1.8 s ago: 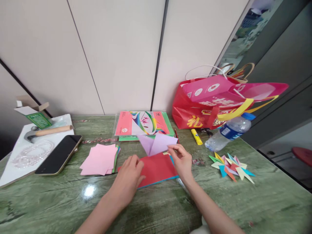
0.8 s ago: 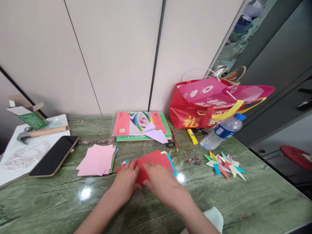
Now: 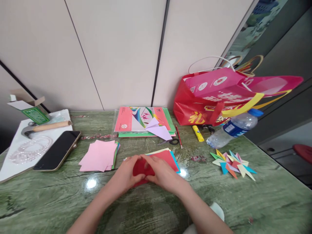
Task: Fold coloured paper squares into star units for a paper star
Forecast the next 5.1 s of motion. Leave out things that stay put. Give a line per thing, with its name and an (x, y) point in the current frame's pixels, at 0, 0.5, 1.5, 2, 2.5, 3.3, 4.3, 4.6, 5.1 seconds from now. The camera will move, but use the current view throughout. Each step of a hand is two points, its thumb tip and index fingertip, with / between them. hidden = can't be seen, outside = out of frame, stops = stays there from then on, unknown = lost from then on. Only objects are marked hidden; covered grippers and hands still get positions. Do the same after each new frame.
left hand: (142, 175)/(144, 161) (151, 189)/(152, 180) (146, 188)/(149, 175) (143, 191)/(147, 175) (144, 193)/(146, 175) (145, 196)/(147, 174) (142, 199)/(147, 174) (143, 199)/(147, 174) (141, 194)/(148, 174)
right hand: (148, 179)/(141, 156) (150, 171)/(146, 169) (147, 169)/(153, 172) (151, 169)/(149, 160) (151, 169)/(151, 162) (152, 167)/(152, 163) (151, 168)/(154, 168) stops

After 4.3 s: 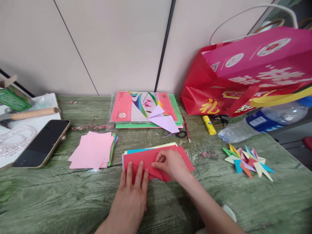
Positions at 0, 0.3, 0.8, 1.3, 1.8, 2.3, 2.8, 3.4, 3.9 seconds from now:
left hand: (143, 199)/(148, 171) (143, 199)/(148, 171) (141, 194)/(149, 171) (138, 195)/(149, 172) (140, 203)/(150, 172) (144, 209)/(149, 173) (143, 207)/(149, 172) (137, 205)/(148, 172) (140, 205)/(149, 172)

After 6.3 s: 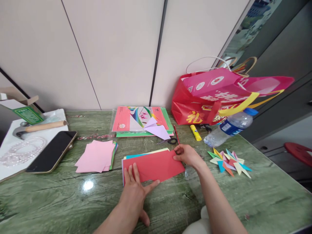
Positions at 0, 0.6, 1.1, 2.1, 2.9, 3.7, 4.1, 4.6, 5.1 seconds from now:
red paper with folded pointed ends: (152, 166) (150, 168) (144, 167) (148, 166) (146, 154) (152, 150) (155, 148) (157, 147) (158, 147)
left hand: (145, 232)/(155, 179) (145, 187)/(142, 161) (141, 188)/(146, 169) (149, 178)/(153, 173) (140, 155)/(140, 148) (145, 161)/(142, 149) (147, 161)/(147, 152) (148, 163)/(149, 153) (152, 165)/(152, 156)
right hand: (174, 158)/(174, 152) (163, 159)/(163, 152) (156, 166)/(155, 163) (156, 165)/(154, 161) (143, 169)/(144, 154) (150, 156)/(154, 148) (151, 154)/(157, 145) (153, 154)/(156, 146) (154, 153)/(157, 147)

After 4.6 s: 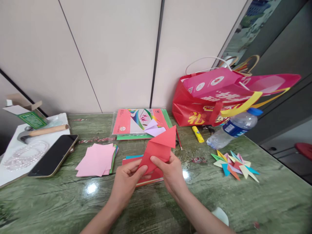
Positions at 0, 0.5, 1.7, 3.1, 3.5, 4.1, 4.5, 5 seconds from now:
red paper with folded pointed ends: (157, 150) (158, 150) (164, 149) stops
left hand: (148, 167)/(149, 157) (151, 169)/(152, 160) (154, 171)/(155, 164) (153, 172)/(154, 162) (154, 171)/(155, 163) (154, 172)/(153, 160) (153, 171)/(149, 157) (156, 171)/(147, 154)
right hand: (152, 158)/(156, 150) (154, 157)/(157, 150) (161, 153)/(162, 151) (161, 153)/(162, 151) (161, 152)/(162, 150) stops

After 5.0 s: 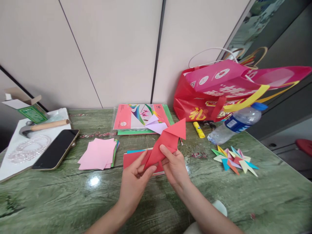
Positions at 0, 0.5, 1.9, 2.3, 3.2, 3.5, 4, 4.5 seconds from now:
red paper with folded pointed ends: (164, 143) (164, 143) (155, 147) (155, 147) (148, 144) (148, 144) (147, 143) (144, 142)
left hand: (156, 165)/(148, 149) (154, 165)/(157, 157) (147, 159)/(147, 159) (147, 159)/(147, 159) (139, 154)/(139, 156) (140, 154)/(139, 156) (139, 153)/(138, 156) (138, 152)/(136, 156)
right hand: (162, 146)/(164, 143) (161, 146)/(162, 145) (149, 158)/(151, 151) (149, 158)/(151, 151) (157, 150)/(157, 151) (157, 148)/(158, 153) (150, 153)/(154, 159) (146, 158)/(149, 164)

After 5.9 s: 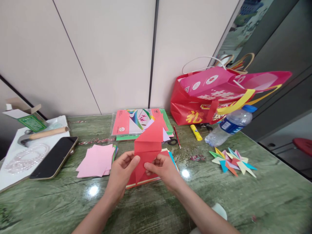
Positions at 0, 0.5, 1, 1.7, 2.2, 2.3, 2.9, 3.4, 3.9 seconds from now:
red paper with folded pointed ends: (148, 148) (151, 148) (148, 150) (164, 133) (159, 133) stops
left hand: (140, 158)/(140, 156) (150, 169)/(147, 168) (148, 167)/(145, 169) (139, 189)/(139, 158) (136, 183)/(139, 158) (136, 182)/(140, 158) (135, 181)/(140, 157) (133, 179)/(140, 155) (133, 170)/(138, 154)
right hand: (144, 166)/(146, 163) (149, 161)/(151, 160) (159, 151)/(161, 147) (169, 142)/(173, 142) (161, 149)/(159, 141) (159, 154)/(155, 147) (151, 178)/(144, 158) (152, 179)/(143, 156) (151, 167)/(145, 162)

